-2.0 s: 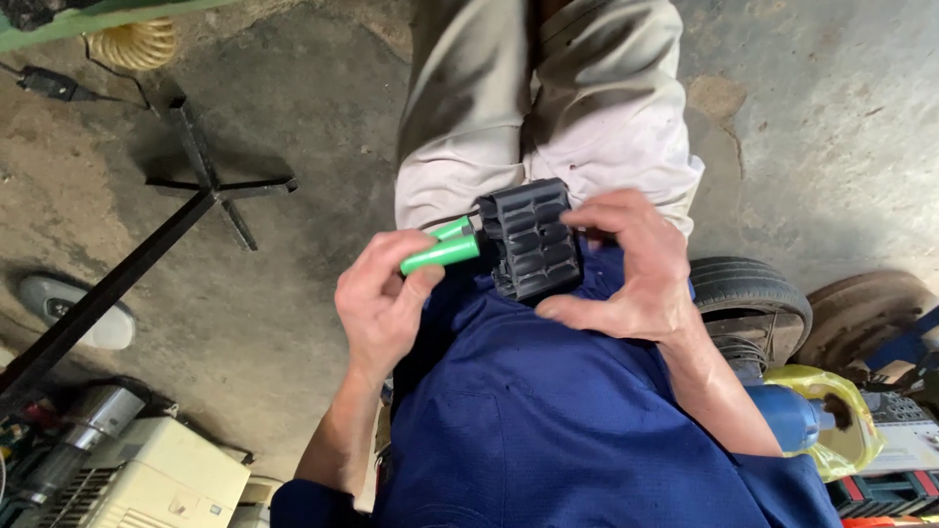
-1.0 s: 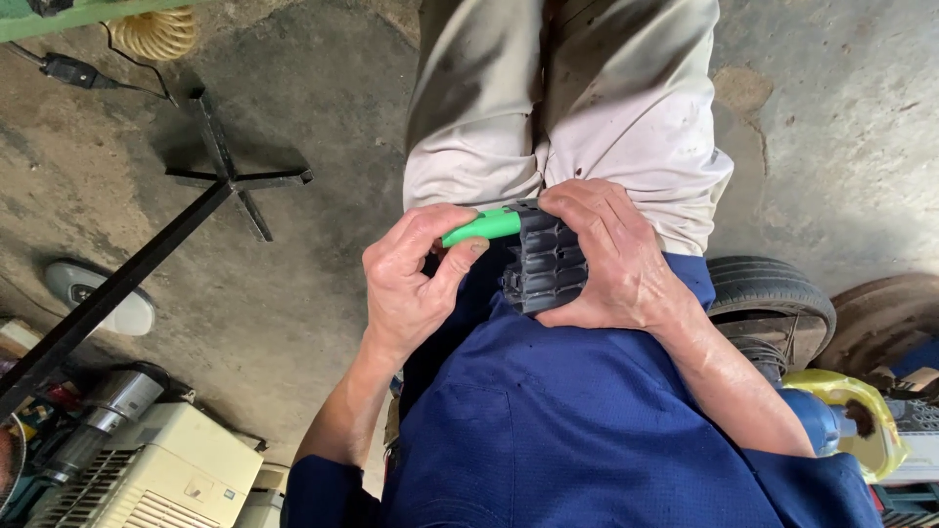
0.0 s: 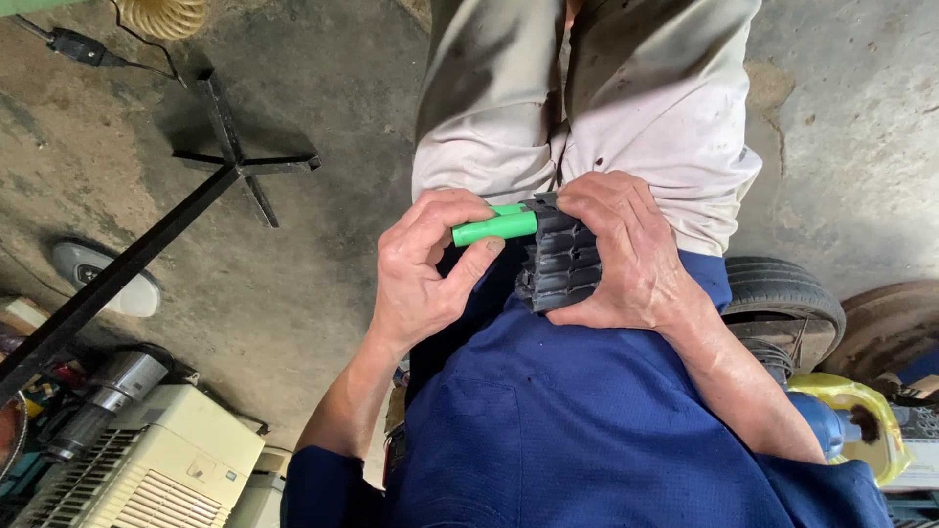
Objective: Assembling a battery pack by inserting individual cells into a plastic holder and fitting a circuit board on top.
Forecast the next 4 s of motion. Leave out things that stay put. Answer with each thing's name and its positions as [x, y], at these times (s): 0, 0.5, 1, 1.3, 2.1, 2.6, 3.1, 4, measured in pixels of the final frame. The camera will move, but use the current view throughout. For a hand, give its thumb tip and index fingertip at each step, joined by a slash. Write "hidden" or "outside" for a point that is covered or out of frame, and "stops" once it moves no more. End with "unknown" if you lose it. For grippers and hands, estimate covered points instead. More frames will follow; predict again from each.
pair of green battery cells: [496, 224] [503, 241] [502, 267] [501, 258] [513, 239] [512, 237] [513, 210] [485, 251]
black plastic battery holder: [560, 255] [568, 260] [566, 263] [567, 267] [563, 269] [561, 272] [570, 277] [567, 294]
left hand: [497, 237]/[489, 215] [511, 259]/[511, 236] [511, 286]/[512, 258] [507, 277]/[519, 256] [510, 255]/[513, 228] [510, 249]/[511, 228] [524, 213]/[519, 198] [510, 279]/[506, 231]
right hand: [523, 308]/[558, 197] [530, 314]/[569, 215] [530, 299]/[576, 249] [524, 307]/[567, 237] [538, 323]/[555, 210] [534, 322]/[546, 211] [589, 335]/[550, 198] [581, 355]/[533, 231]

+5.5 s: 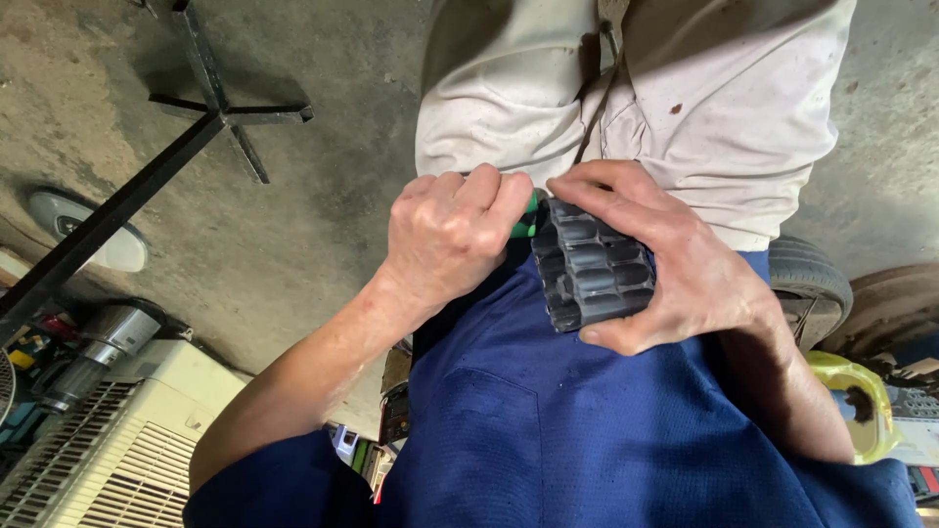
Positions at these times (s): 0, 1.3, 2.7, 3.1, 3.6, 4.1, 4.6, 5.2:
pair of green battery cells: [525, 217] [530, 235] [550, 191] [578, 182] [563, 93] [569, 126] [577, 126] [586, 131]
black plastic battery holder: [591, 265] [583, 280] [680, 236] [748, 194] outside [699, 69] [715, 61] [734, 68]
left hand: [470, 187]/[495, 210] [478, 228]/[507, 221] [538, 222]/[526, 177] [569, 210]/[562, 152] [561, 141]/[558, 104] [567, 140]/[549, 117] [568, 147]/[565, 108] [560, 158]/[572, 124]
right hand: [584, 341]/[554, 190] [573, 340]/[539, 216] [645, 298]/[689, 170] [731, 251]/[758, 115] [631, 111]/outside [640, 125]/[696, 17] [652, 138]/[701, 6] [681, 152]/[728, 12]

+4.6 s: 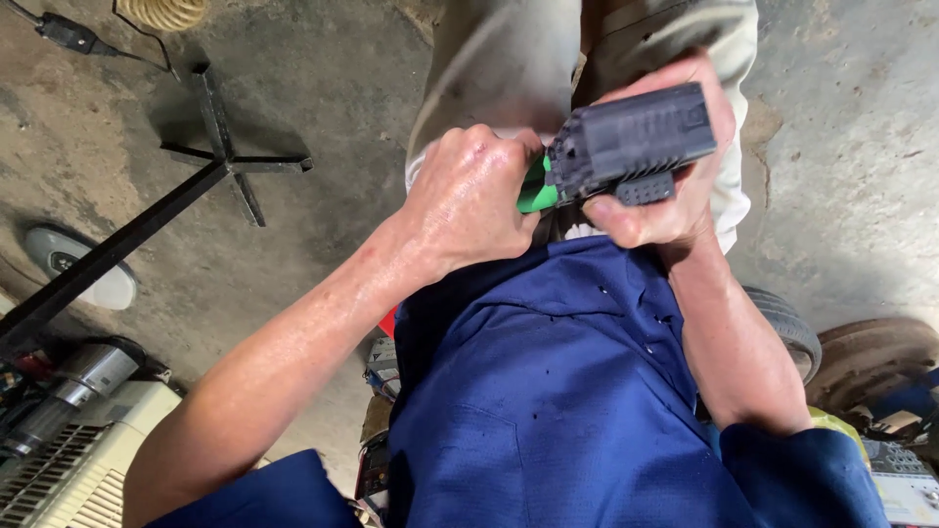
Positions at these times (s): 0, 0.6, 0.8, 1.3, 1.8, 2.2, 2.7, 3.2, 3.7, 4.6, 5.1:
pair of green battery cells: [537, 186] [544, 190] [541, 191] [532, 244] [527, 177] [541, 148] [550, 147] [551, 149] [546, 161] [542, 201] [529, 219]
black plastic battery holder: [631, 144] [643, 150] [637, 150] [655, 173] [646, 140] [665, 132] [673, 132] [671, 129] [668, 128] [610, 128] [600, 162]
left hand: [529, 203]/[528, 172] [523, 212]/[533, 185] [528, 208]/[528, 195] [535, 185]/[549, 142] [481, 17]/[600, 102] outside/[613, 90] outside/[621, 82] outside/[624, 93] outside/[609, 107] [537, 200]/[514, 186] [518, 217]/[500, 205]
right hand: [587, 199]/[620, 104] [607, 210]/[639, 109] [606, 207]/[633, 110] [627, 225]/[646, 135] [608, 190]/[646, 107] [621, 182]/[642, 106] [624, 178]/[596, 108] [626, 185]/[642, 87] [641, 191]/[679, 78] [571, 158]/[612, 93] [562, 171]/[602, 128]

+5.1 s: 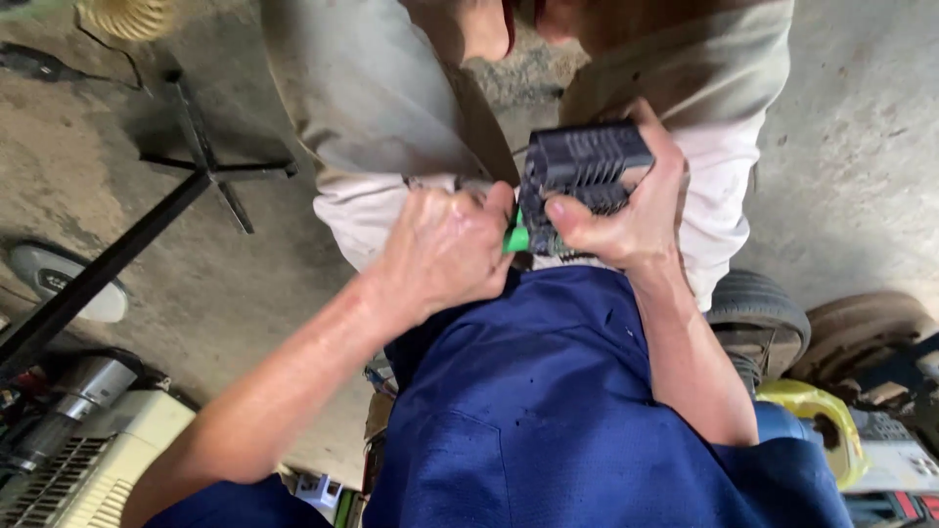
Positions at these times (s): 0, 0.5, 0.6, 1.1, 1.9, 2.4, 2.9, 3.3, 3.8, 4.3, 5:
pair of green battery cells: [516, 235] [454, 253] [486, 275] [500, 266] [520, 278] [512, 275] [515, 268] [515, 271] [501, 263] [500, 270] [503, 252]
black plastic battery holder: [584, 183] [715, 189] [708, 223] [708, 208] [677, 194] [649, 219] [652, 216] [658, 214] [642, 204] [636, 208] [624, 192]
left hand: [505, 232]/[486, 221] [487, 277]/[467, 268] [510, 293]/[512, 280] [492, 254]/[526, 229] [520, 274]/[545, 225] [533, 283]/[515, 221] [539, 273]/[508, 237] [534, 277]/[511, 244] [537, 286]/[516, 229] [532, 293]/[506, 245] [520, 279]/[507, 218]
right hand: [546, 194]/[585, 147] [810, 212]/[694, 138] [794, 223]/[693, 153] [788, 188]/[668, 161] [752, 178]/[649, 147] [717, 216]/[639, 162] [715, 221]/[644, 153] [720, 223]/[652, 154] [689, 223]/[646, 142] [671, 231]/[639, 144] [655, 202]/[656, 127]

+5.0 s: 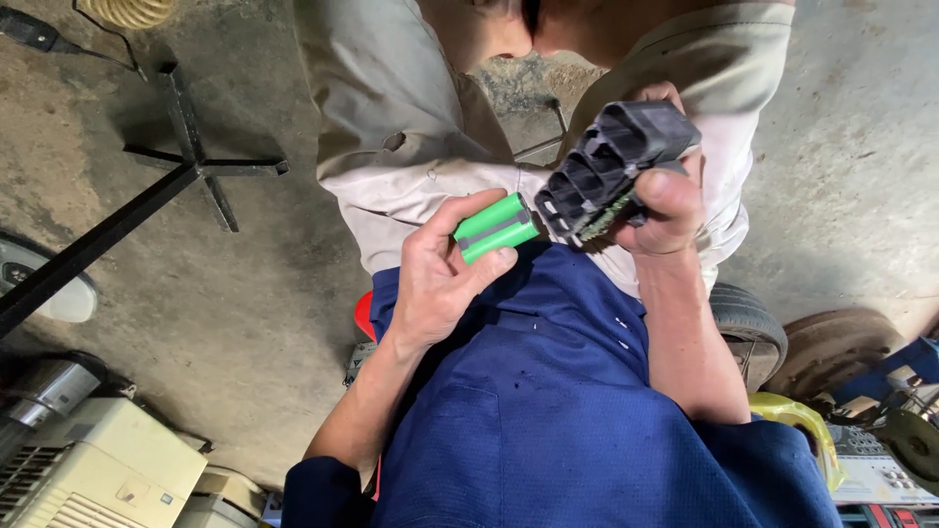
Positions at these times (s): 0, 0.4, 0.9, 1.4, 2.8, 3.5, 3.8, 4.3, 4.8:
pair of green battery cells: [494, 229] [495, 215] [497, 215] [510, 211] [546, 208] stops
black plastic battery holder: [613, 170] [603, 165] [603, 176] [590, 201] [576, 190] [596, 177] [599, 178] [595, 179] [594, 170]
left hand: [511, 255]/[499, 196] [505, 242]/[493, 192] [509, 233]/[498, 196] [502, 235]/[508, 193] [506, 196]/[517, 197] [519, 199]/[525, 195] stops
right hand: [643, 177]/[644, 108] [602, 196]/[620, 122] [582, 222]/[622, 136] [556, 240]/[610, 162] [541, 224]/[601, 150] [567, 214]/[618, 136] [567, 213]/[621, 135] [565, 215]/[617, 134] [569, 204]/[615, 129]

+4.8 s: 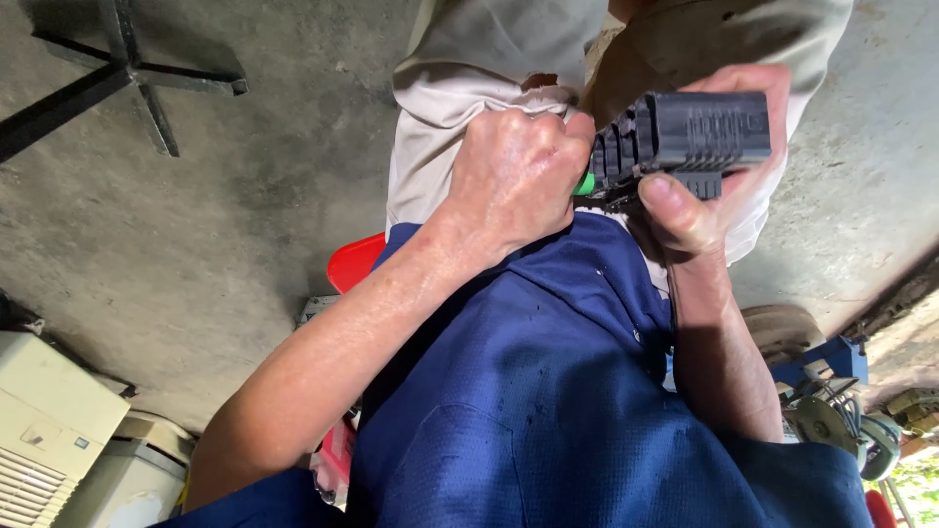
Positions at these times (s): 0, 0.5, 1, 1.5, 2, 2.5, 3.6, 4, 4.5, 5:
pair of green battery cells: [584, 183] [579, 186] [575, 181] [600, 157] [606, 156] [603, 159] [563, 165] [584, 150] [601, 138] [601, 150]
black plastic battery holder: [679, 141] [670, 149] [712, 181] [736, 173] [751, 162] [749, 164] [699, 178] [741, 150] [765, 136] [769, 147]
left hand: [544, 165]/[559, 152] [540, 173]/[553, 153] [557, 7]/[660, 122] outside/[687, 115] [628, 18]/[686, 108] [618, 24]/[680, 107] outside/[663, 109] outside/[682, 93] outside/[709, 81] outside/[705, 85]
right hand: [650, 177]/[708, 95] [653, 180]/[704, 98] [681, 226]/[741, 132] [687, 217]/[762, 136] [708, 216]/[783, 123] [711, 221]/[780, 120] [647, 220]/[725, 127] [688, 214]/[769, 106] [710, 211]/[798, 94] [719, 204]/[810, 91]

